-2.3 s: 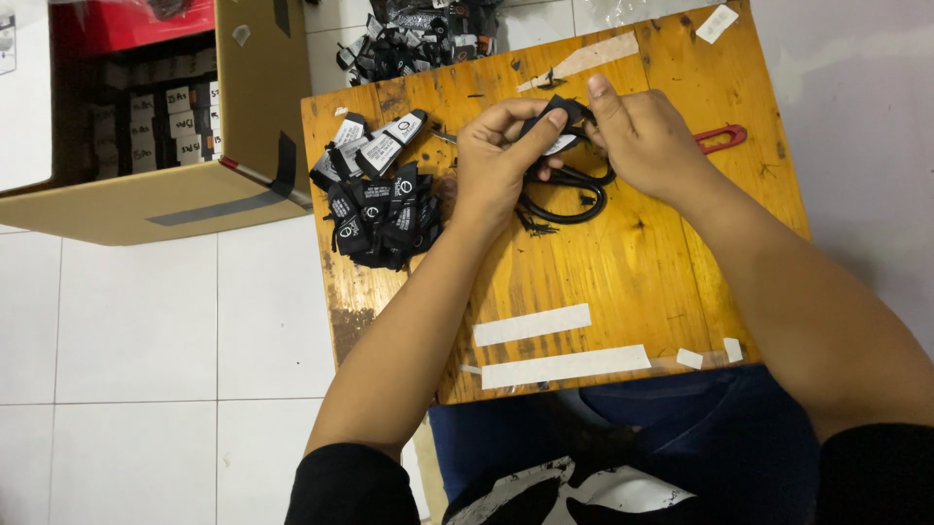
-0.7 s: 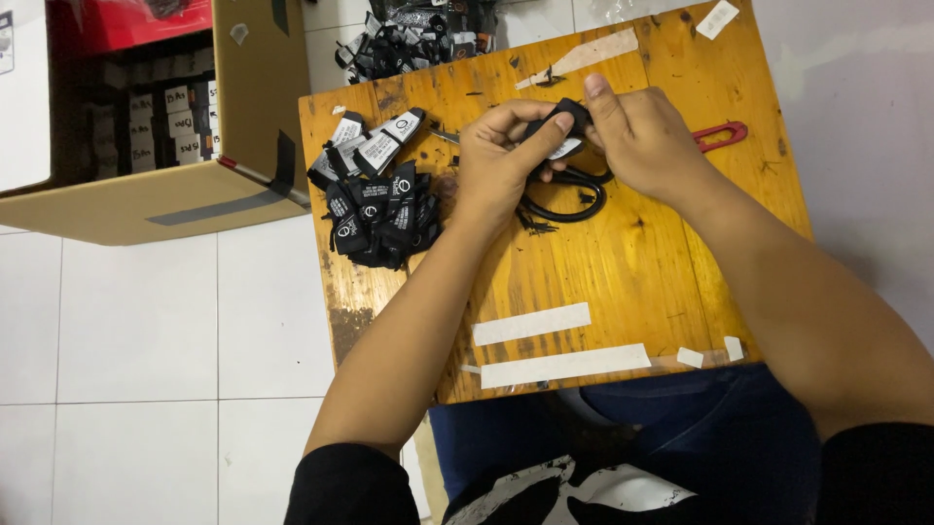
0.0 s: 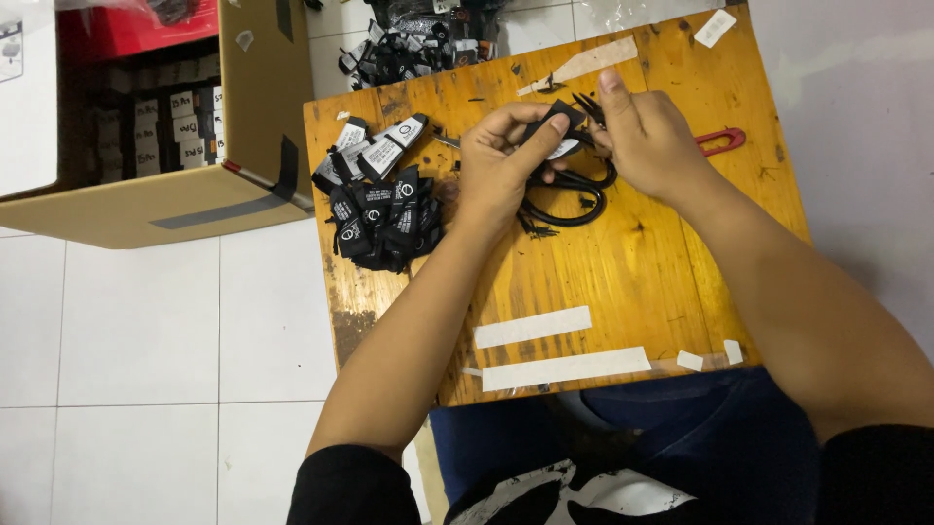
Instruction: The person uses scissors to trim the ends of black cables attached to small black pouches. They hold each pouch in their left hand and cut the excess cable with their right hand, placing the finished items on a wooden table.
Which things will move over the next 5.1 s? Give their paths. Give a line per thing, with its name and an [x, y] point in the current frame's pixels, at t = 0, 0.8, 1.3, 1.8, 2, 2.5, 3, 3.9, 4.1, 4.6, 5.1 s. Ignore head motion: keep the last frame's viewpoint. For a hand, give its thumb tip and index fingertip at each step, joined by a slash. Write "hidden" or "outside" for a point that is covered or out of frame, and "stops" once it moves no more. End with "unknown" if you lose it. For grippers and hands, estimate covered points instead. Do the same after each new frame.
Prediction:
black fabric label with white tag: [560, 125] [550, 113] [552, 116] [556, 110] [558, 109] [545, 105] [549, 116] [550, 124] [548, 125] [563, 132] [566, 136]
black thread snips: [595, 114] [625, 113] [621, 125] [634, 101] [640, 96] [633, 120] [645, 94] [635, 102] [635, 103] [648, 100] [643, 90]
left hand: [563, 126]/[559, 116] [543, 112]/[545, 103] [542, 112]/[543, 88] [553, 122]/[538, 67] [556, 123]/[538, 66] [540, 117]/[536, 83] [554, 114]/[544, 91] [562, 121]/[544, 104] [559, 118]/[530, 85] [571, 124]/[579, 106] [576, 136]/[581, 127]
right hand: [602, 74]/[624, 158] [564, 129]/[569, 120] [556, 147]/[562, 131] [579, 111]/[588, 109] [579, 113]/[593, 100] [559, 139]/[566, 128] [574, 109]/[592, 105] [566, 118]/[590, 115] [570, 117]/[585, 115] [579, 108]/[589, 106] [592, 94]/[589, 100]

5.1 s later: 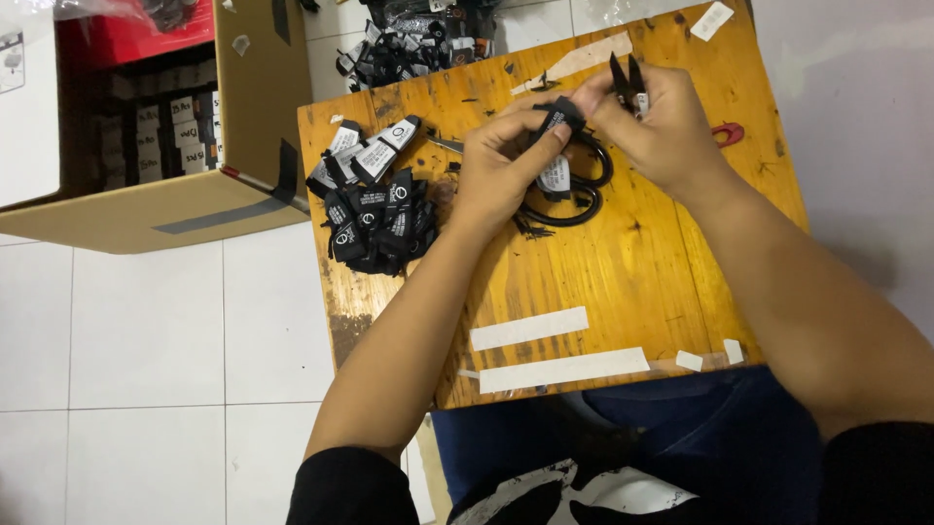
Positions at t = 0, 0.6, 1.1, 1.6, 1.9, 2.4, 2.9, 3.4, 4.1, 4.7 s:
black thread snips: [632, 89] [634, 87] [635, 82] [630, 86] [682, 41] [651, 69] [632, 86] [638, 79] [586, 118] [584, 117]
left hand: [566, 136]/[570, 127] [570, 135]/[575, 116] [562, 131]/[569, 123] [562, 132]/[569, 124] [562, 127]/[568, 123] [564, 129]/[568, 125] [574, 142]/[579, 132] [564, 130]/[563, 116] stops
right hand: [580, 94]/[578, 100] [575, 98]/[579, 102] [586, 85]/[584, 94] [582, 107]/[589, 123] [639, 53]/[637, 68] [589, 83]/[594, 90] [586, 105]/[588, 108] [656, 31]/[595, 97] [588, 81]/[611, 155] [588, 81]/[614, 153]

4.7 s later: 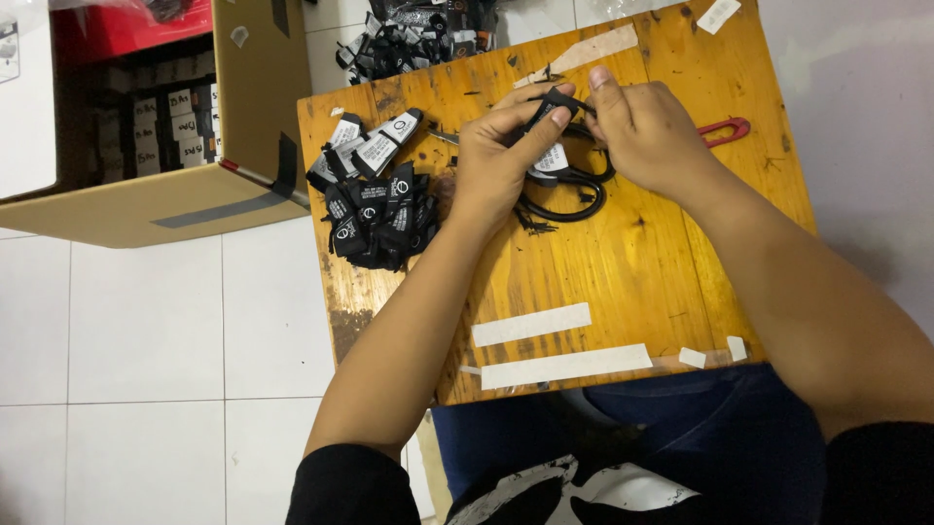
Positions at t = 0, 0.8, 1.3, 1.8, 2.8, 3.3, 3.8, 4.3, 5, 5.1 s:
black thread snips: [590, 109] [588, 109] [590, 111] [611, 92] [661, 49] [620, 137] [632, 83] [640, 89] [640, 83] [643, 80]
left hand: [565, 118]/[570, 102] [564, 121]/[570, 104] [570, 124]/[575, 111] [576, 131]/[581, 121] [547, 114]/[561, 103] [543, 116]/[558, 87] [559, 119]/[538, 68] [564, 121]/[557, 96] [569, 129]/[567, 128] [570, 132]/[569, 128]
right hand: [594, 72]/[619, 146] [592, 72]/[618, 149] [595, 72]/[614, 148] [588, 77]/[614, 151] [662, 17]/[608, 19] [547, 159]/[548, 149] [565, 105]/[589, 99] [570, 100]/[577, 91] [575, 104]/[578, 105] [578, 102]/[581, 101]

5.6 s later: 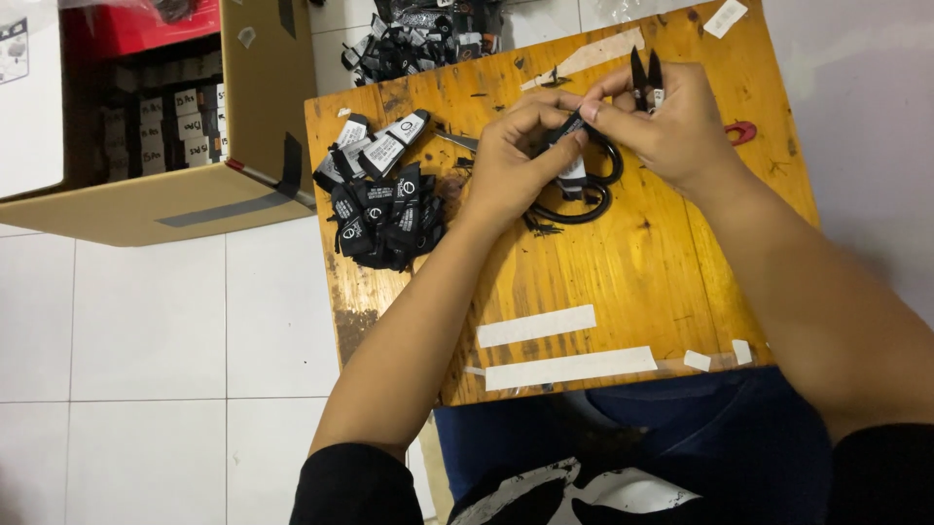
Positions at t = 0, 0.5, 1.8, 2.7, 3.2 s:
black fabric label with white tag: [569, 141] [569, 134] [554, 128] stops
black thread snips: [648, 86] [677, 60] [589, 116] stops
left hand: [581, 137]/[580, 131] [583, 132]/[588, 115] [569, 122]/[575, 117] stops
right hand: [582, 105]/[587, 112] [618, 62]/[612, 69] [599, 78]/[607, 159] [595, 79]/[625, 156] [594, 77]/[609, 162]

